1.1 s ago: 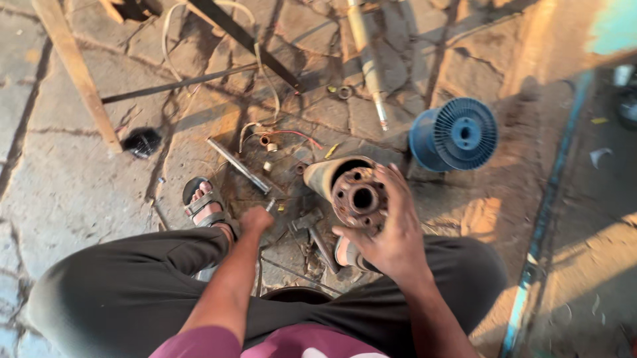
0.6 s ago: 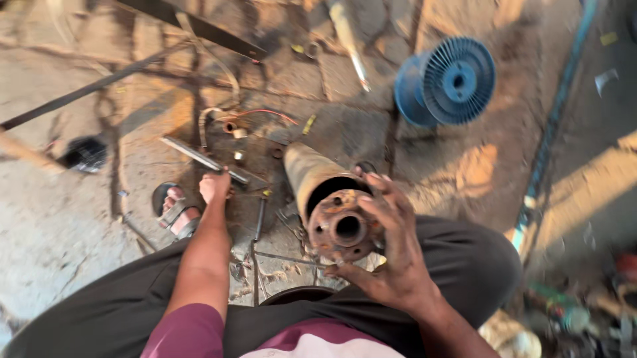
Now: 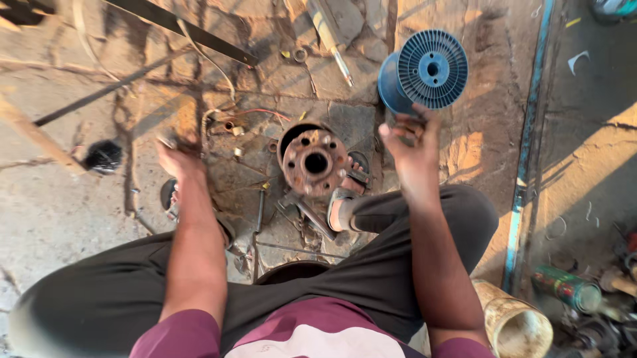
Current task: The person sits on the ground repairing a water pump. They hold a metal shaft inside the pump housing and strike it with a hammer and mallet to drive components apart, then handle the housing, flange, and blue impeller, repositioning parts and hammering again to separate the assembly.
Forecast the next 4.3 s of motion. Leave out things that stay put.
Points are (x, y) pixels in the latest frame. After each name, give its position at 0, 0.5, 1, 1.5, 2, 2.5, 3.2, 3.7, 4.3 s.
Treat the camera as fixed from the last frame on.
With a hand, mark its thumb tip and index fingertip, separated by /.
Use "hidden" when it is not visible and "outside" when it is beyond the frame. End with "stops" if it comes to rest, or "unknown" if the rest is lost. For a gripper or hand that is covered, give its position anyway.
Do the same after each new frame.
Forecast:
steel shaft with flattened head: (179, 147) (131, 119) (274, 103) (331, 80) (342, 69) (353, 63) (355, 65) (337, 89) (111, 85)
hammer: (309, 214) (309, 214) (304, 209) (314, 204) (618, 83) hidden hidden outside (303, 202)
rusty round flange: (316, 163) (316, 163) (316, 163) (316, 163) (316, 163) (316, 163) (316, 163) (308, 169) (240, 133)
left hand: (166, 130)/(168, 123) (79, 133)/(67, 67) (296, 141)/(309, 130) (366, 98)/(337, 120) (372, 85)/(353, 111) (378, 85)/(364, 105) (379, 83)/(366, 102) (361, 100)/(355, 98) (41, 30)/(74, 85)
right hand: (379, 129)/(409, 101) (307, 199)/(317, 186) (303, 228)/(311, 222) (307, 207)/(313, 216) (602, 206)/(539, 204) unknown

